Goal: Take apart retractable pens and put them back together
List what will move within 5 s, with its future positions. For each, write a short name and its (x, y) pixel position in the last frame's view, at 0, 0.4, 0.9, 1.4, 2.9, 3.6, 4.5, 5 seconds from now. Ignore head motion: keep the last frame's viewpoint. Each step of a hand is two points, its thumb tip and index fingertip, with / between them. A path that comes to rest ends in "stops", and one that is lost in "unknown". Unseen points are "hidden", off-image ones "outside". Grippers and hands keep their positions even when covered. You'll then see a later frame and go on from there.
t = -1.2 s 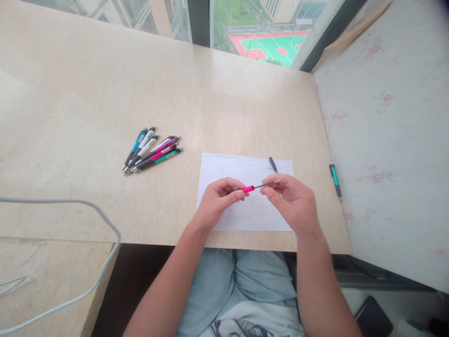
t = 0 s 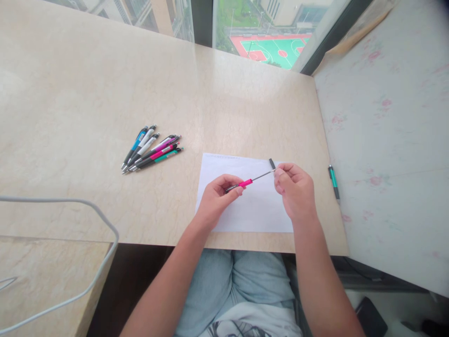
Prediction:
pink retractable pen barrel: (241, 185) (239, 184) (238, 184) (239, 184) (229, 177) (229, 178) (234, 181) (236, 182)
black pen grip with metal tip: (272, 165) (272, 165) (272, 165) (272, 165) (272, 165) (278, 176) (270, 183) (263, 184)
thin pen ink refill: (262, 175) (262, 178) (262, 177) (262, 177) (253, 177) (254, 178) (253, 182) hidden
small metal pen spring: (276, 169) (289, 169) (280, 173) (277, 174) (264, 178) (262, 178) hidden hidden
left hand: (244, 191)/(242, 186) (242, 189)/(240, 186) (240, 188)/(238, 185) (242, 189)/(239, 186) (231, 180)/(229, 177) (232, 181)/(230, 177) (238, 185)/(235, 180) (240, 186)/(237, 181)
right hand: (276, 171)/(276, 172) (291, 168)/(292, 170) (284, 171)/(285, 173) (282, 172)/(282, 173) (273, 178)/(272, 174) (288, 182)/(288, 176) (283, 186)/(282, 181) (275, 188)/(273, 183)

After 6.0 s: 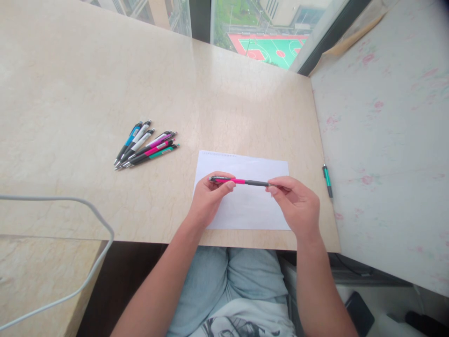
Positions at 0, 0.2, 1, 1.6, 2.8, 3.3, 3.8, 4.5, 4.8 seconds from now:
pink retractable pen barrel: (233, 181) (233, 181) (234, 183) (235, 183) (233, 182) (233, 180) (228, 183) (246, 179) (294, 171)
black pen grip with metal tip: (258, 183) (259, 184) (260, 187) (260, 188) (257, 188) (256, 186) (252, 191) (237, 202) (273, 189)
left hand: (236, 184)/(233, 180) (236, 183)/(233, 181) (238, 188)/(235, 183) (239, 187)/(235, 183) (238, 186)/(235, 182) (236, 183)/(234, 179) (236, 184)/(239, 184) (245, 187)/(246, 198) (236, 180)/(239, 187)
right hand: (271, 189)/(269, 185) (272, 188)/(269, 186) (273, 188)/(272, 203) (271, 189)/(267, 200) (265, 189)/(262, 196) (265, 188)/(260, 199) (262, 190)/(263, 209) (253, 172)/(243, 172) (304, 164)/(300, 169)

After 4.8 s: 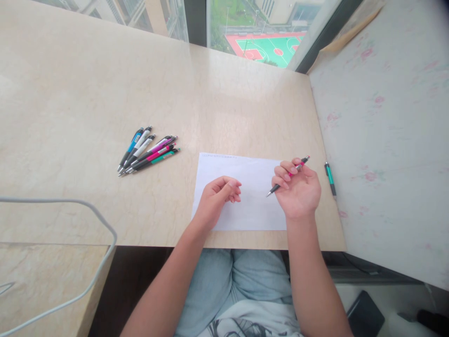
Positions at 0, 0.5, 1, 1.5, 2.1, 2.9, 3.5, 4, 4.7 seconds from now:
pink retractable pen barrel: (295, 170) (303, 183) (305, 183) (309, 182) (302, 182) (271, 159) stops
black pen grip with metal tip: (274, 189) (278, 194) (279, 195) (281, 195) (277, 195) (251, 158) stops
left hand: (237, 182)/(240, 188) (238, 185)/(238, 188) (238, 185)/(238, 188) (231, 183)/(233, 183) (229, 193)/(229, 185) stops
right hand: (305, 163)/(301, 168) (328, 170)/(314, 189) (333, 171)/(317, 191) (347, 169)/(319, 187) (294, 176)/(282, 162) (248, 149)/(248, 158) (245, 151)/(248, 163) stops

